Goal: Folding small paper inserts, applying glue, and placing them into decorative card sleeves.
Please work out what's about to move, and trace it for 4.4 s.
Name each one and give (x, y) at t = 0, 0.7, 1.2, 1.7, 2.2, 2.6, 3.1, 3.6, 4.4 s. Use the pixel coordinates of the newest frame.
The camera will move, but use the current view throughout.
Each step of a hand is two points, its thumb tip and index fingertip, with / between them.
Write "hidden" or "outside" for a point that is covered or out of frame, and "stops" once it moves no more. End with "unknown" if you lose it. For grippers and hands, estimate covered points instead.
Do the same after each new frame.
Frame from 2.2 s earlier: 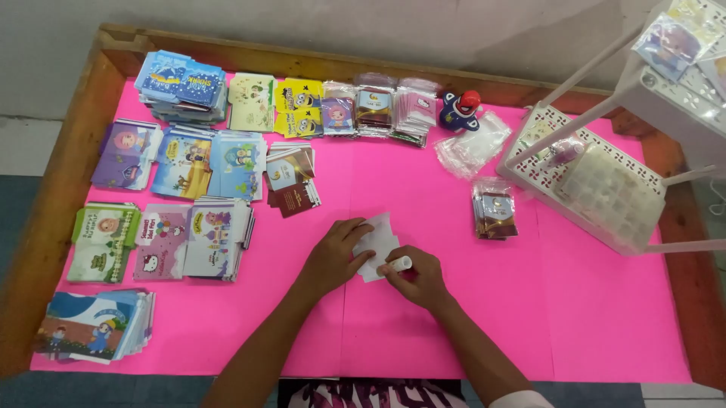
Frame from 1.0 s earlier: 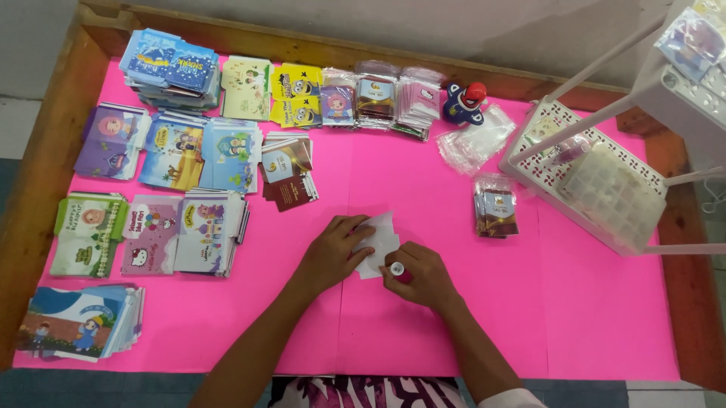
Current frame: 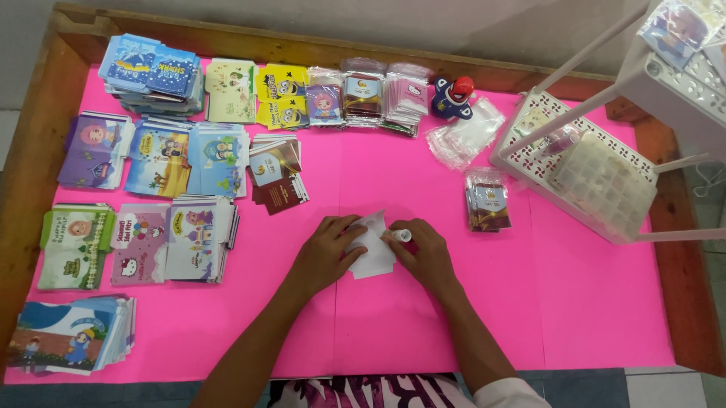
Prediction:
small glue tube with white end: (399, 236) (393, 259) (376, 274) (384, 268) (401, 243) (398, 249) (377, 270) (380, 270) (384, 255)
left hand: (361, 247)/(365, 229) (362, 247)/(365, 229) (363, 248)/(365, 230) (362, 248)/(364, 230) (362, 248)/(365, 229) (361, 247)/(365, 229) (362, 247)/(363, 229) (365, 245)/(365, 235) (373, 266)/(375, 261)
right hand: (388, 237)/(390, 228) (381, 261)/(386, 255) (364, 274)/(366, 271) (372, 273)/(374, 266) (386, 245)/(392, 238) (385, 252)/(389, 245) (366, 273)/(368, 267) (368, 274)/(369, 267) (392, 239)/(381, 245)

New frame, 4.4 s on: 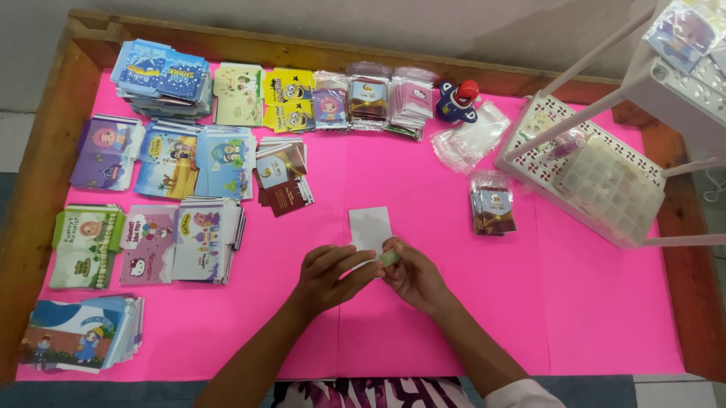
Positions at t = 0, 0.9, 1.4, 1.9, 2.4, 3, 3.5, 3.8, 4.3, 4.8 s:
small glue tube with white end: (388, 258) (386, 266) (409, 238) (401, 257) (372, 283) (399, 259) (437, 207) (419, 178) (416, 156) (417, 154)
left hand: (378, 270)/(380, 265) (379, 272)/(381, 270) (370, 247)/(372, 240) (367, 248)/(369, 246) (368, 249)/(369, 244) (367, 251)/(371, 246) (379, 278)/(377, 246) (379, 277)/(380, 257) (377, 274)/(380, 263) (374, 260)/(378, 256)
right hand: (396, 243)/(386, 249) (390, 253)/(378, 262) (398, 240)/(402, 230) (387, 261)/(393, 251) (364, 285)/(360, 274) (390, 265)/(390, 254) (431, 209)/(441, 193) (408, 180)/(423, 167) (400, 170)/(435, 144) (387, 267)/(388, 254)

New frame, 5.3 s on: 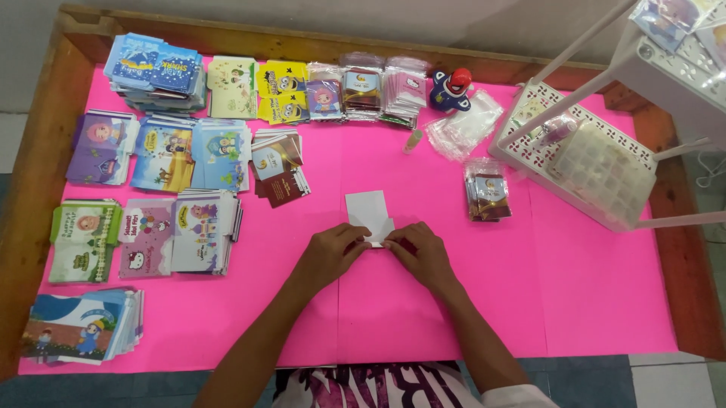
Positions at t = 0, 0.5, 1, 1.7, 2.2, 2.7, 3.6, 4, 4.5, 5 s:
left hand: (367, 243)/(369, 232) (365, 243)/(368, 240) (365, 244)/(368, 240) (363, 244)/(368, 239) (363, 247)/(369, 238) (361, 252)/(371, 254) (354, 252)/(361, 242) stops
right hand: (386, 245)/(389, 239) (387, 242)/(389, 239) (387, 241)/(388, 237) (387, 242)/(389, 238) (386, 241)/(388, 238) (387, 241)/(389, 238) (368, 252)/(374, 248) (363, 252)/(373, 248) (377, 249)/(384, 247) (391, 247)/(398, 244)

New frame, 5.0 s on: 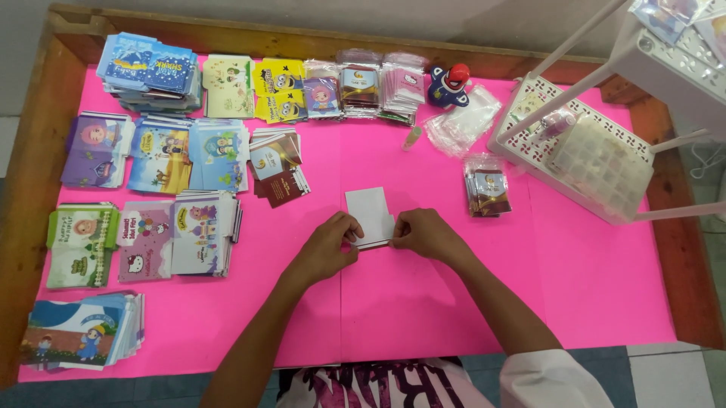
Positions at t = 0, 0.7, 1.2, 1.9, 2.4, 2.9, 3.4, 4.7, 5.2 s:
white paper envelope cutout with maroon flaps: (370, 218) (369, 217) (367, 217) (369, 219) (371, 220) (368, 222) (363, 259) stops
left hand: (355, 253)/(359, 239) (356, 253)/(358, 238) (357, 254)/(358, 237) (356, 255)/(357, 238) (355, 255)/(359, 240) (367, 253)/(364, 237) (366, 242)/(367, 225) (359, 235)/(362, 236) (357, 240)/(359, 243)
right hand: (392, 245)/(400, 241) (378, 250)/(388, 246) (361, 252)/(373, 248) (389, 244)/(398, 242) (402, 244)/(410, 240) (399, 233)/(404, 220) (383, 255)/(385, 221) (387, 236)/(389, 235) (392, 245)/(389, 242)

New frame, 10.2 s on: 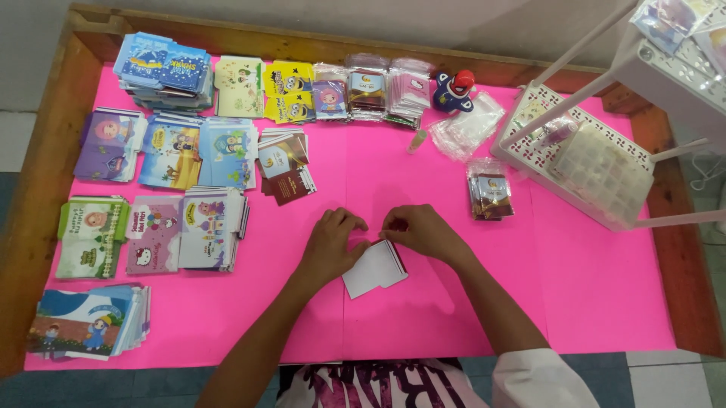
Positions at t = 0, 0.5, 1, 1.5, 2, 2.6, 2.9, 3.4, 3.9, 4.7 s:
white paper envelope cutout with maroon flaps: (373, 269) (373, 269) (371, 269) (372, 269) (373, 269) (374, 267) (370, 264) (368, 253) (371, 209) (372, 230)
left hand: (365, 243)/(364, 230) (364, 245)/(365, 229) (361, 247)/(366, 229) (361, 248)/(365, 229) (361, 248)/(365, 229) (360, 248)/(366, 231) (361, 238)/(366, 230) (373, 237)/(366, 210) (367, 221)/(355, 197) (355, 218)/(366, 207)
right hand: (385, 238)/(385, 231) (380, 240)/(388, 242) (373, 246)/(386, 244) (382, 241)/(389, 241) (393, 237)/(399, 235) (397, 230)/(400, 226) (387, 246)/(383, 232) (383, 243)/(379, 233) (388, 227)/(388, 219) (393, 223)/(392, 214)

